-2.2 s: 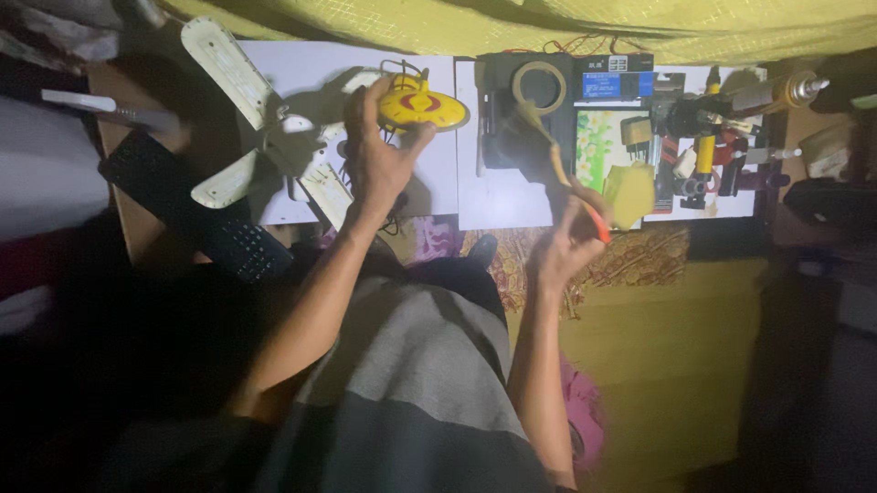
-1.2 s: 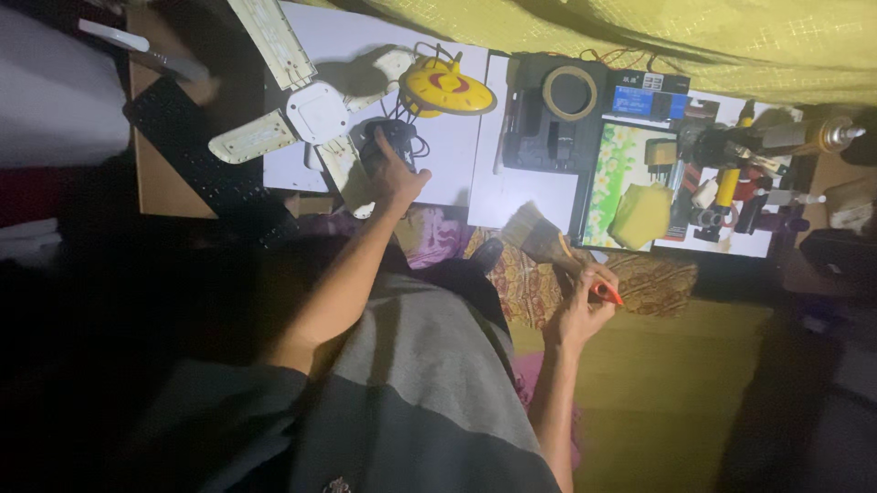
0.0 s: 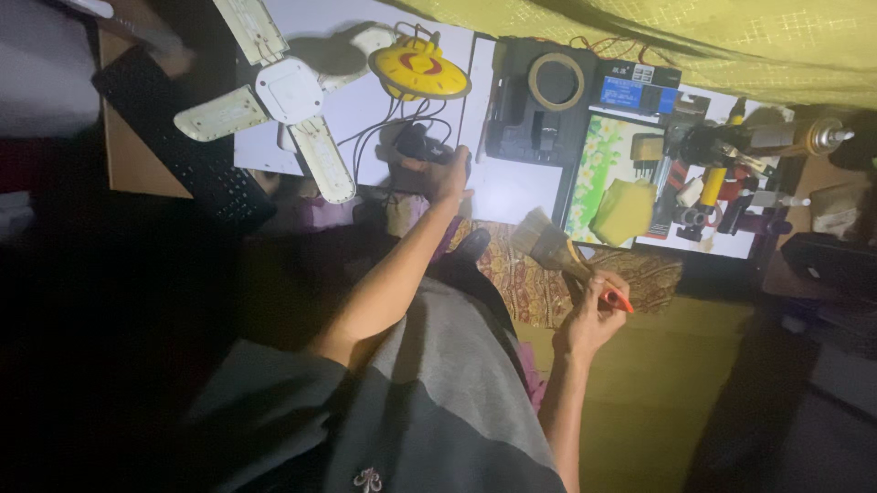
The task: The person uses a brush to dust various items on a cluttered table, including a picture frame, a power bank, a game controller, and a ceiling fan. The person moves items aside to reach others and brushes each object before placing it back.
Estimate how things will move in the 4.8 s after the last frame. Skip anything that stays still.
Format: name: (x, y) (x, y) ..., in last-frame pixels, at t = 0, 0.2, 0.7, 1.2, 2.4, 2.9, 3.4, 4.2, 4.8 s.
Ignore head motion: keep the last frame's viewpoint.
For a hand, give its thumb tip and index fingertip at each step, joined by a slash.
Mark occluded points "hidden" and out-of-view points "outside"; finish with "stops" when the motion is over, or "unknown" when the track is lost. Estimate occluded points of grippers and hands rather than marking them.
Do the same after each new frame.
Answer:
wide paintbrush with orange-tipped handle: (565, 253) (567, 257) (557, 218) (531, 217) (553, 238) (566, 207) (573, 220) (580, 229) (599, 240)
black wired game controller: (428, 147) (422, 150) (427, 178) (442, 202) (465, 199) (478, 214) (475, 215) (481, 216) (487, 200)
left hand: (465, 147)/(398, 164) (458, 148)/(393, 163) (425, 187)/(433, 187) (431, 207)/(440, 176) (456, 227)/(477, 188) (459, 247)/(485, 203) (474, 206)/(483, 209) (472, 177)/(502, 182) (468, 164)/(495, 162)
right hand: (595, 276)/(593, 276) (598, 279)/(599, 276) (605, 229)/(607, 223) (575, 222)/(580, 214) (607, 248)/(602, 240) (618, 216)/(610, 213) (627, 242)/(624, 235) (627, 251)/(626, 245) (651, 271)/(654, 266)

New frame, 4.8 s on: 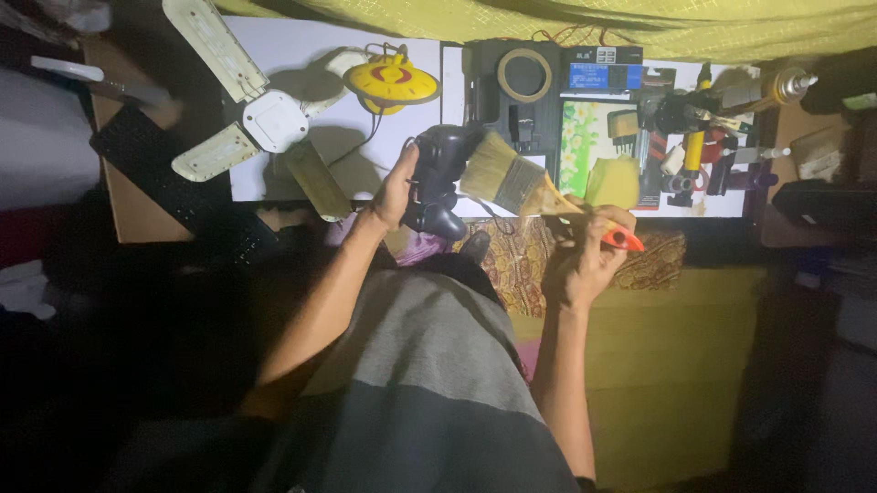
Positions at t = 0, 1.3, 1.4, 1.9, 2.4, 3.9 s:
wide paintbrush with orange-tipped handle: (540, 194) (532, 222) (516, 224) (577, 209) (549, 213) (562, 188)
left hand: (412, 147)/(441, 142) (424, 154)/(449, 147) (428, 155)/(451, 148) (422, 152)/(455, 157) (428, 160)/(461, 150) (467, 197)/(460, 146)
right hand: (593, 216)/(599, 212) (583, 221)/(587, 217) (575, 224)/(575, 221) (630, 231)/(635, 228) (606, 229)/(609, 226) (596, 224)/(606, 214)

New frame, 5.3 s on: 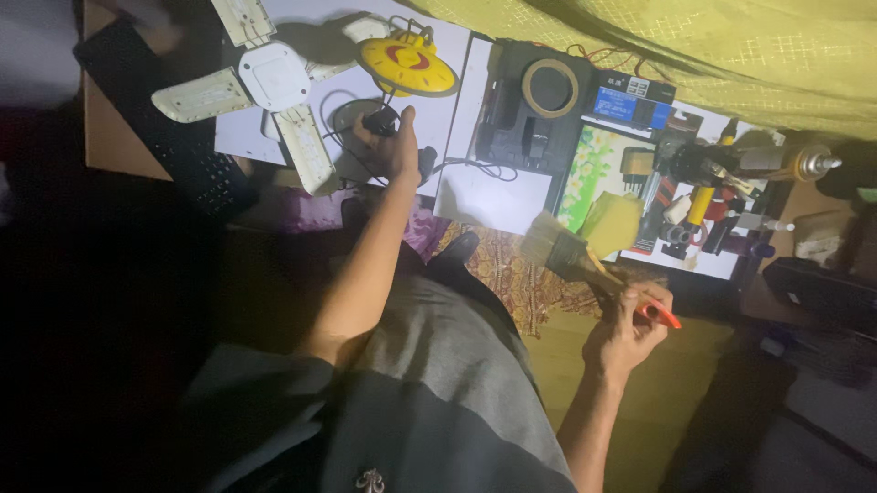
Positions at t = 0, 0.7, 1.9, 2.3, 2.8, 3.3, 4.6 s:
wide paintbrush with orange-tipped handle: (591, 267) (581, 276) (570, 267) (572, 266) (564, 250) (509, 236) (616, 283)
black wired game controller: (399, 140) (412, 138) (415, 140) (420, 140) (416, 138) (437, 143) (437, 143)
left hand: (410, 109)/(362, 115) (413, 89)/(378, 120) (399, 111)/(383, 114) (399, 117)/(385, 118) (390, 122)/(383, 126) (409, 178)/(400, 174) (517, 228)/(506, 212)
right hand: (631, 290)/(634, 290) (621, 299)/(623, 301) (609, 289)/(614, 290) (614, 288)/(617, 289) (599, 268)/(601, 270) (526, 236)/(529, 234) (640, 297)/(641, 296)

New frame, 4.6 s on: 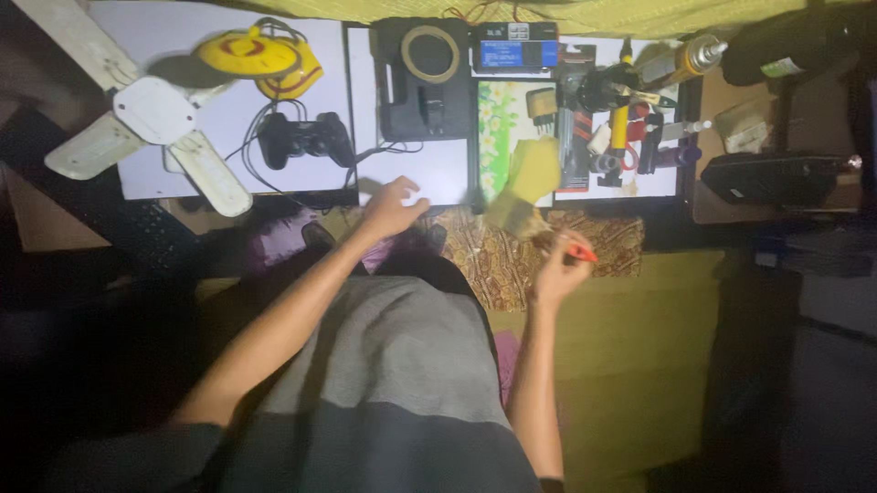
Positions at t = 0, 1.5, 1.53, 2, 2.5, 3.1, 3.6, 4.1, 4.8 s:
wide paintbrush with orange-tipped handle: (536, 229) (507, 187) (523, 183) (541, 255) (507, 285) (462, 182) (424, 184) (411, 194) (537, 260)
yellow sponge: (534, 167) (416, 198) (412, 198) (418, 183) (416, 173) (412, 194) (359, 227) (359, 210) (446, 166)
left hand: (428, 201)/(416, 189) (395, 213)/(412, 166) (392, 215)/(402, 167) (406, 206)/(410, 172) (410, 215)/(415, 187) (411, 223)/(405, 189) (348, 255)/(336, 232) (347, 241)/(333, 219) (441, 204)/(437, 177)
right hand: (561, 235)/(563, 234) (545, 191)/(547, 186) (545, 193)/(547, 189) (559, 272)/(562, 276) (525, 301)/(527, 302) (467, 204)/(466, 196) (440, 206)/(433, 199) (421, 216)/(417, 218) (543, 281)/(543, 278)

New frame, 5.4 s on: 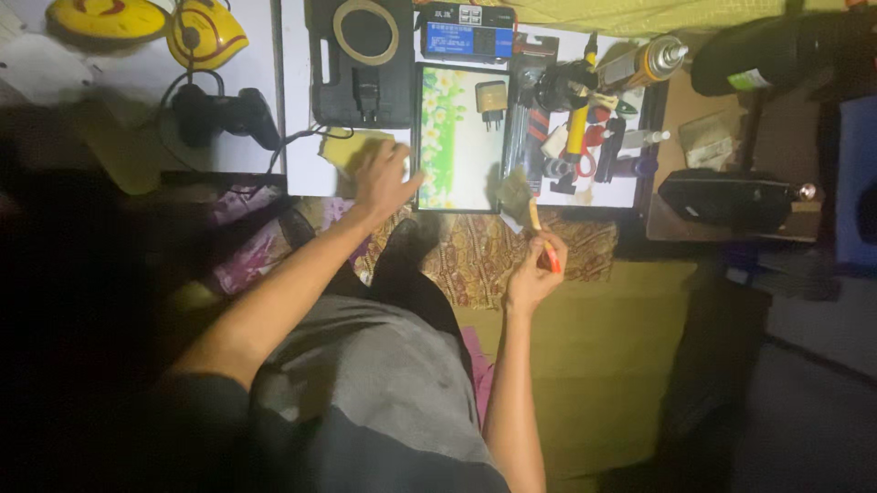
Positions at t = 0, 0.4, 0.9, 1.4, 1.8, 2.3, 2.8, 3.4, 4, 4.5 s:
wide paintbrush with orange-tipped handle: (530, 214) (561, 207) (533, 193) (376, 162) (301, 140) (296, 139) (350, 149) (376, 179) (307, 244) (284, 249)
small gold and black adapter: (491, 99) (507, 94) (459, 154) (267, 106) (165, 35) (162, 26) (227, 81) (248, 99) (276, 121) (299, 144)
left hand: (422, 177)/(410, 157) (511, 140)/(502, 76) (461, 185)/(469, 128) (270, 142)/(276, 66) (157, 82)/(176, 11) (134, 58)/(182, 17) (174, 70)/(249, 56) (180, 53)/(279, 95) (248, 93)/(291, 117) (280, 116)/(322, 131)
right hand: (537, 238)/(539, 234) (571, 234)/(572, 230) (573, 217)/(577, 214) (416, 207)/(424, 199) (344, 196)/(353, 194) (339, 197)/(351, 192) (405, 189)/(412, 189) (447, 220)/(452, 218) (367, 278)/(375, 271) (326, 272)/(337, 267)

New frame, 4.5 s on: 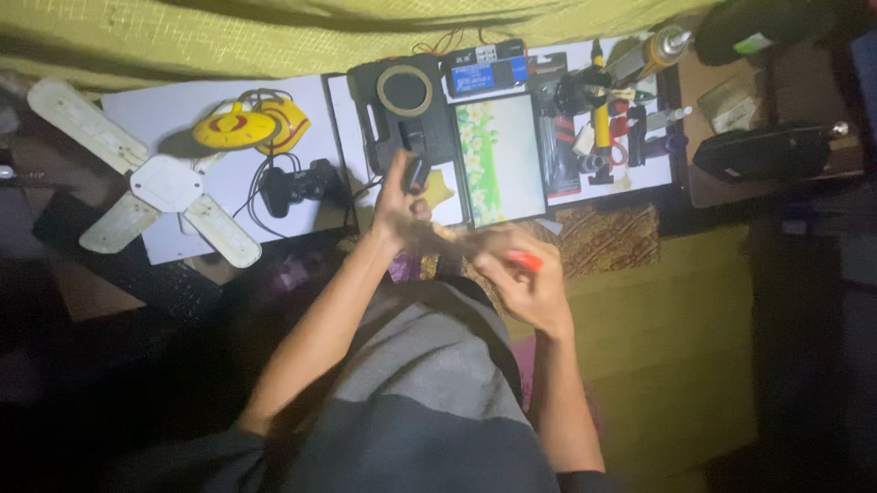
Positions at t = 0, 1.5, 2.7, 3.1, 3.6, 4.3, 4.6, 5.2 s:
wide paintbrush with orange-tipped handle: (447, 240) (565, 219) (502, 189) (543, 182) (502, 168) (584, 204) (560, 213) (428, 196)
yellow sponge: (434, 189) (434, 189) (427, 173) (424, 177) (420, 187) (506, 129) stops
small gold and black adapter: (415, 173) (449, 119) (444, 124) stops
left hand: (402, 154)/(427, 161) (450, 125)/(428, 98) (433, 193)/(426, 172) (426, 204)/(420, 178) (417, 207)/(408, 204) (494, 181)/(487, 160) (475, 193)/(466, 182) (313, 210)/(306, 210)
right hand: (481, 251)/(489, 246) (601, 227)/(601, 228) (503, 204)/(496, 198) (542, 196)/(542, 188) (509, 180)/(506, 169) (603, 207)/(604, 205) (578, 213)/(580, 210) (440, 184)/(440, 187)

